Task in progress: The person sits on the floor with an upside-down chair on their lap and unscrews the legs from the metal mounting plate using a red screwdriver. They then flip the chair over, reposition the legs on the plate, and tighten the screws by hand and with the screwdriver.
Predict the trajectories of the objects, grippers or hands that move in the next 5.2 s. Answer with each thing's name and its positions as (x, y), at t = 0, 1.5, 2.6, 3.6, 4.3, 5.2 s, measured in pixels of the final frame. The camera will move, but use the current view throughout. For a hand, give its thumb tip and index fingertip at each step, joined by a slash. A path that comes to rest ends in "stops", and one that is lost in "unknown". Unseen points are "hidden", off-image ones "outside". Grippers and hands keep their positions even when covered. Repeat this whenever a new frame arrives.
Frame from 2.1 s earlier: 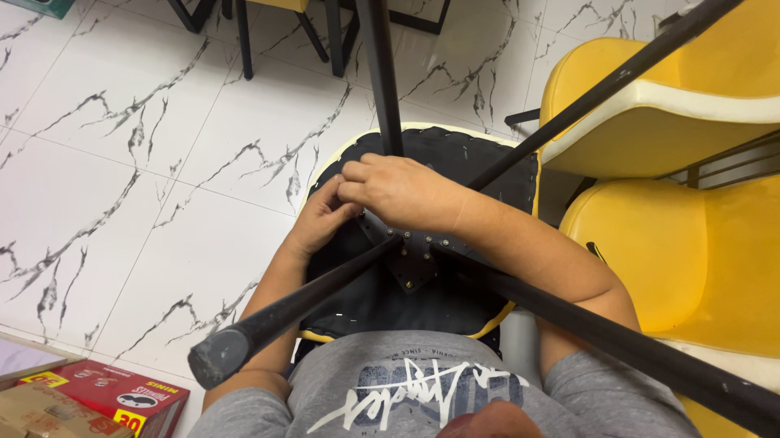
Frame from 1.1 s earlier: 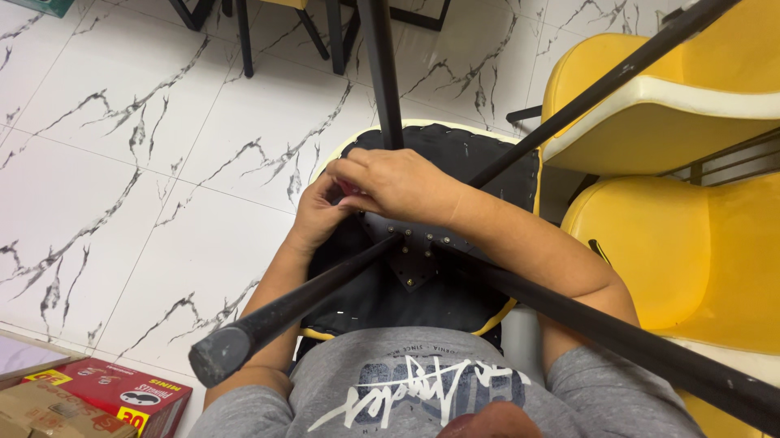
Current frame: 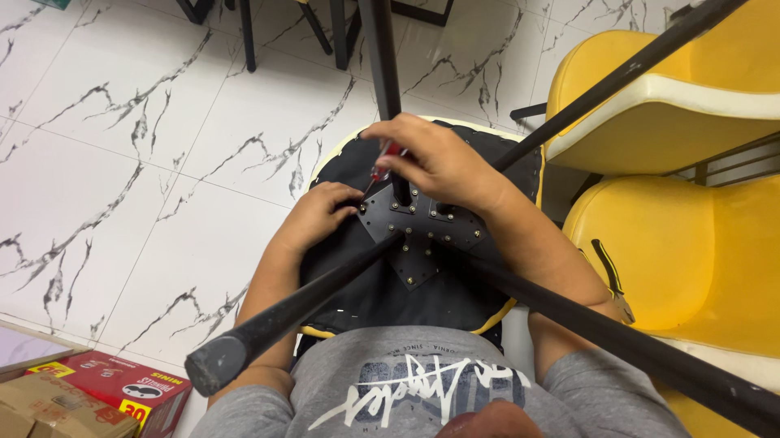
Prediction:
red-handled screwdriver: (384, 163) (517, 198) (498, 211) (495, 211) (494, 207) (508, 197)
left hand: (357, 212)/(362, 195) (418, 201)/(421, 190) (482, 227)/(493, 221) (488, 226)/(494, 218) stops
right hand: (382, 165)/(365, 136) (530, 193)/(531, 179) (514, 208)/(517, 208) (515, 190)/(502, 210) (501, 199)/(498, 208) (501, 202)/(508, 183)

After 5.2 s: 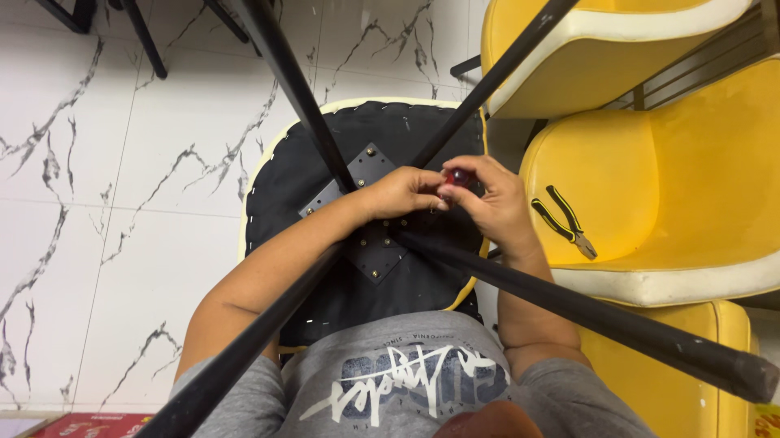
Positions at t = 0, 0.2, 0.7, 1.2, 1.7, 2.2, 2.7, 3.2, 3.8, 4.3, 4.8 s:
right hand: (445, 190)/(449, 170) (448, 193)/(441, 173) (449, 169)/(444, 171) (457, 185)/(469, 169) (456, 198)/(451, 181) (457, 202)/(441, 197) (448, 197)/(446, 184) (447, 188)/(451, 173) (452, 176)/(448, 173) (445, 184)/(446, 177) (448, 199)/(440, 182)

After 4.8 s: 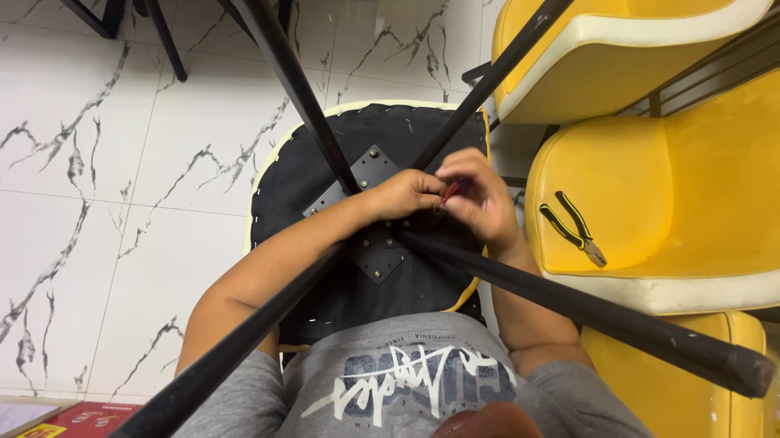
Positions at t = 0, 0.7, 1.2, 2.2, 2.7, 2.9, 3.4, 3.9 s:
right hand: (452, 199)/(444, 182) (460, 200)/(466, 168) (442, 185)/(433, 166) (442, 192)/(444, 175) (463, 188)/(451, 184) (456, 189)/(457, 178) (459, 183)/(451, 175) (459, 166)/(456, 178)

